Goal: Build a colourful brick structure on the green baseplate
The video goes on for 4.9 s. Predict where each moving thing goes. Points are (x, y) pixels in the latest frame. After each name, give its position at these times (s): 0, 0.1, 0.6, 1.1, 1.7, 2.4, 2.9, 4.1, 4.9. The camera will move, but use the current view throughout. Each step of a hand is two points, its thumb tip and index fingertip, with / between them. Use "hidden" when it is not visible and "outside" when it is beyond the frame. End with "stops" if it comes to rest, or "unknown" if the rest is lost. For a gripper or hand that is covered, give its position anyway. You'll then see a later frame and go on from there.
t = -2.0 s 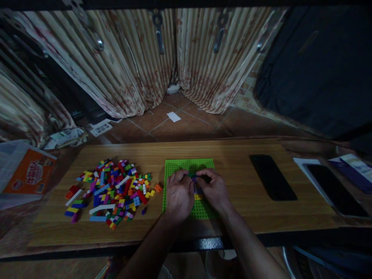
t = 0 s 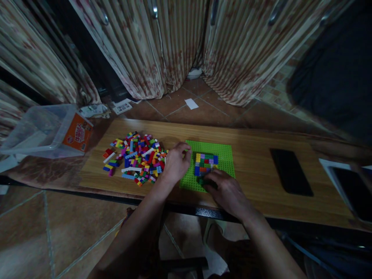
dark green brick: (201, 181) (200, 181) (204, 159) (206, 160) (169, 174) (170, 177) stops
left hand: (189, 151)/(193, 150) (191, 153)/(194, 152) (195, 156)/(198, 155) (192, 154)/(196, 152) (147, 143)/(150, 141) (70, 145)/(72, 142) (55, 148)/(59, 146) (57, 147)/(61, 145) (62, 146)/(63, 144)
right hand: (206, 185)/(203, 183) (206, 185)/(203, 183) (207, 162)/(205, 160) (209, 161)/(207, 159) (171, 179)/(171, 178) (150, 157)/(149, 156) (149, 152)/(147, 153) (142, 155)/(140, 154) (155, 152)/(153, 152)

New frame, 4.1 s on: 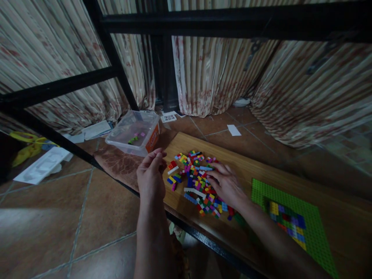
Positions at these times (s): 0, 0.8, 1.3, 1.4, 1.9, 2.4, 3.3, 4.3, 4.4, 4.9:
small light blue brick: hidden hidden hidden hidden hidden hidden (308, 221) (281, 209) stops
left hand: (164, 154)/(162, 151) (166, 153)/(162, 150) (173, 153)/(169, 151) (174, 154)/(171, 151) (176, 154)/(173, 151) (189, 156)/(185, 151) (321, 226)/(310, 222) (278, 207)/(274, 200) (277, 206)/(273, 199) (278, 203)/(270, 195)
right hand: (209, 178)/(204, 175) (227, 181)/(222, 178) (256, 205)/(242, 212) (240, 210)/(227, 205) (228, 210)/(223, 201) (229, 205)/(228, 199) (302, 226)/(302, 212) (289, 215)/(285, 207) (290, 214)/(287, 205) (298, 212)/(295, 200)

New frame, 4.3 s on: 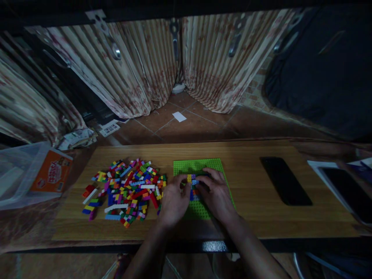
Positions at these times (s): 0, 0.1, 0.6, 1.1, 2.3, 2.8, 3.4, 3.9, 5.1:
small yellow brick: hidden hidden hidden hidden hidden (157, 194) (197, 186) (203, 181) (201, 181)
left hand: (188, 183)/(189, 178) (188, 183)/(189, 176) (190, 179)/(188, 173) (190, 178)/(190, 176) (158, 198)/(165, 194) (162, 194)/(166, 193) (195, 191)/(201, 186) (190, 193)/(194, 185) (194, 196)/(199, 184)
right hand: (199, 184)/(196, 179) (199, 183)/(196, 177) (202, 179)/(201, 170) (199, 179)/(198, 171) (205, 181)/(203, 176) (211, 180)/(207, 175) (199, 189)/(196, 185) (205, 182)/(203, 178) (205, 179)/(208, 169)

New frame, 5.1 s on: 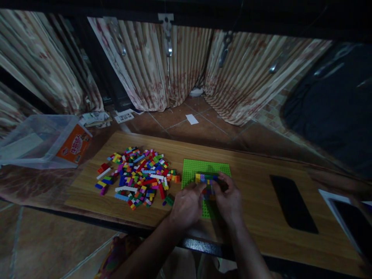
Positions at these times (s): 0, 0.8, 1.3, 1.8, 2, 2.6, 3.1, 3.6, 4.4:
small lime green brick: hidden hidden hidden hidden hidden hidden hidden (176, 163) (212, 182)
left hand: (201, 195)/(207, 185) (205, 197)/(210, 186) (206, 196)/(210, 184) (202, 193)/(205, 187) (188, 184)/(189, 179) (167, 178)/(172, 176) (157, 163)/(158, 155) (177, 166)/(179, 160) (206, 188)/(209, 171)
right hand: (215, 181)/(218, 173) (212, 179)/(217, 172) (212, 178)/(216, 171) (216, 185)/(215, 170) (209, 188)/(207, 174) (214, 185)/(209, 175) (212, 185)/(209, 176) (213, 184)/(210, 175) (213, 188)/(211, 178)

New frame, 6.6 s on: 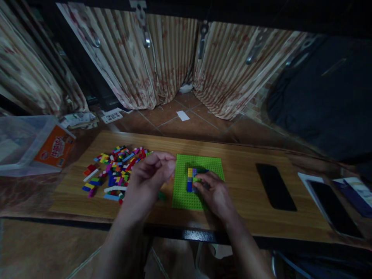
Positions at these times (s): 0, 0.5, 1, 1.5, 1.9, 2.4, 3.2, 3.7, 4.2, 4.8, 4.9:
small lime green brick: (196, 180) (192, 179) (189, 181) (170, 186) (169, 184) hidden hidden hidden hidden hidden hidden
small white brick: hidden hidden hidden hidden hidden (189, 183) (194, 178) stops
right hand: (196, 183)/(195, 181) (194, 181)/(193, 176) (192, 182)/(191, 180) (172, 188)/(171, 187) (170, 185)/(168, 183) (194, 184)/(189, 182) (201, 178)/(197, 177) (203, 176)/(201, 174) (203, 176)/(200, 176) (212, 172)/(210, 167) (209, 172)/(207, 166)

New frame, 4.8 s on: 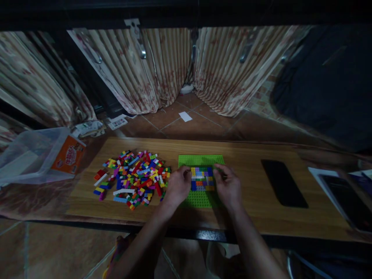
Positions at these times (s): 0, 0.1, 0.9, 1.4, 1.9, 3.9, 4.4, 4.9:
left hand: (189, 173)/(191, 171) (191, 173)/(191, 168) (193, 170)/(191, 166) (192, 171)/(190, 166) (193, 170)/(191, 166) (96, 184)/(100, 178) (100, 180)/(99, 174) (113, 165)/(114, 163)
right hand: (214, 171)/(212, 167) (211, 171)/(209, 165) (205, 172)/(208, 165) (202, 173)/(206, 165) (201, 173)/(206, 165) unknown

